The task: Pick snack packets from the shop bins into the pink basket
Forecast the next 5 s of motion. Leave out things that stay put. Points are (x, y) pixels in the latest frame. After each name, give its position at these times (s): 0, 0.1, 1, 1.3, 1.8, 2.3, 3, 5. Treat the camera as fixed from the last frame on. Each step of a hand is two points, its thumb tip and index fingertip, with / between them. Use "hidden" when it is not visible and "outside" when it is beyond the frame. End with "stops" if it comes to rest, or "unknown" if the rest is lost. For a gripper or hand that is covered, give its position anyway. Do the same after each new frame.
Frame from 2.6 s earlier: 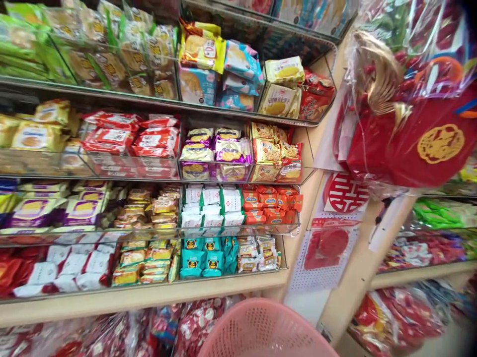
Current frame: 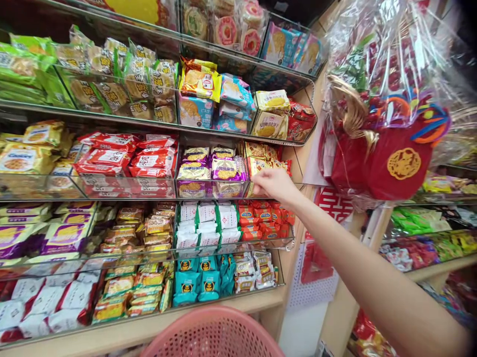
purple and cream biscuit packet: (228, 169) (228, 169) (227, 168) (229, 168) (229, 165) (230, 166) (226, 231) hidden
right hand: (254, 179)/(254, 187) (247, 171)/(246, 177) (241, 163)/(238, 169) (241, 160)/(239, 168) (244, 157)/(243, 166) (245, 156)/(245, 167) (241, 211)/(245, 224) (246, 167)/(246, 170)

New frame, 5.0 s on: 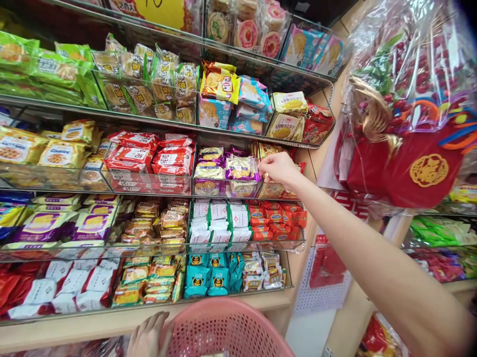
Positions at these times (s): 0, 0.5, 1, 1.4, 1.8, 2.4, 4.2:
purple and cream biscuit packet: (241, 168) (240, 168) (239, 168) (247, 160) (255, 292) (221, 351) hidden
right hand: (260, 168)/(260, 171) (252, 168)/(252, 172) (250, 161)/(251, 168) (261, 146)/(261, 162) (259, 267)/(265, 271) (234, 334)/(236, 340) (224, 156)/(224, 159)

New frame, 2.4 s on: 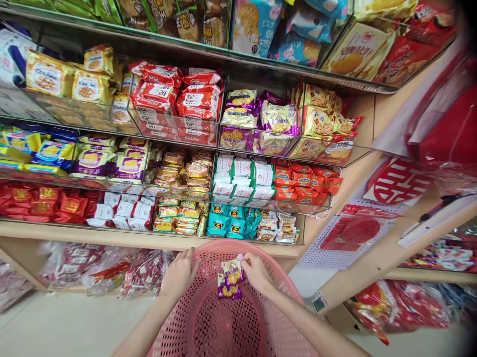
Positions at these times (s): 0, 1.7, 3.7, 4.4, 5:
purple and cream biscuit packet: (241, 96) (241, 96) (248, 86) (234, 277) (228, 276)
right hand: (244, 263)/(246, 267) (255, 98)/(256, 100) (264, 77)/(264, 70) (247, 265)/(247, 266) (237, 268)/(240, 272)

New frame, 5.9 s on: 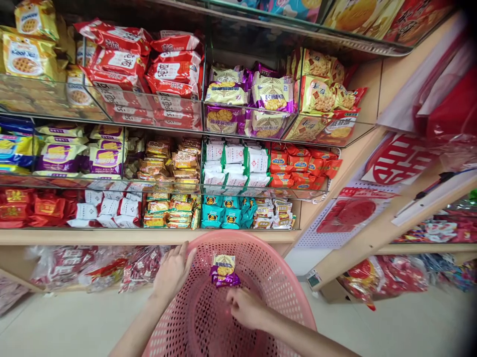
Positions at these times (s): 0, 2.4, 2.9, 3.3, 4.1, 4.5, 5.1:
purple and cream biscuit packet: (227, 94) (227, 94) (227, 94) (227, 94) (219, 82) (230, 70) (246, 260)
left hand: (195, 251)/(189, 242) (174, 261)/(193, 248) unknown
right hand: (234, 307)/(227, 304) (240, 96)/(243, 96) (245, 94)/(246, 96) (242, 97)/(247, 98) (237, 60)/(233, 71) (253, 46)/(241, 54) (251, 235)/(256, 237)

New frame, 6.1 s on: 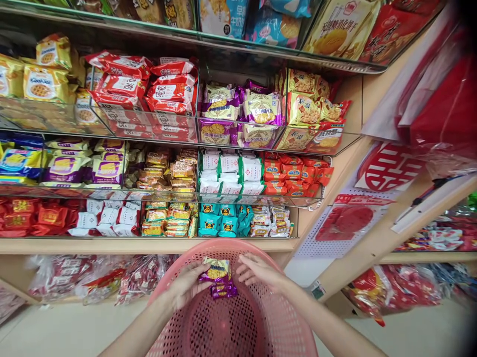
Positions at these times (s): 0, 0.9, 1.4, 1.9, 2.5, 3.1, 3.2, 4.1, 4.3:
purple and cream biscuit packet: (220, 110) (220, 110) (220, 110) (220, 110) (220, 110) (215, 103) (216, 102) (236, 254) (231, 280)
left hand: (212, 264)/(211, 262) (218, 256)/(219, 263) unknown
right hand: (239, 253)/(238, 264) (232, 253)/(230, 260) (233, 255)/(233, 258) (245, 136)/(243, 137) (233, 109)/(238, 119) (229, 93)/(227, 99) (230, 88)/(227, 96) (242, 234)/(251, 240) (232, 259)/(239, 261)

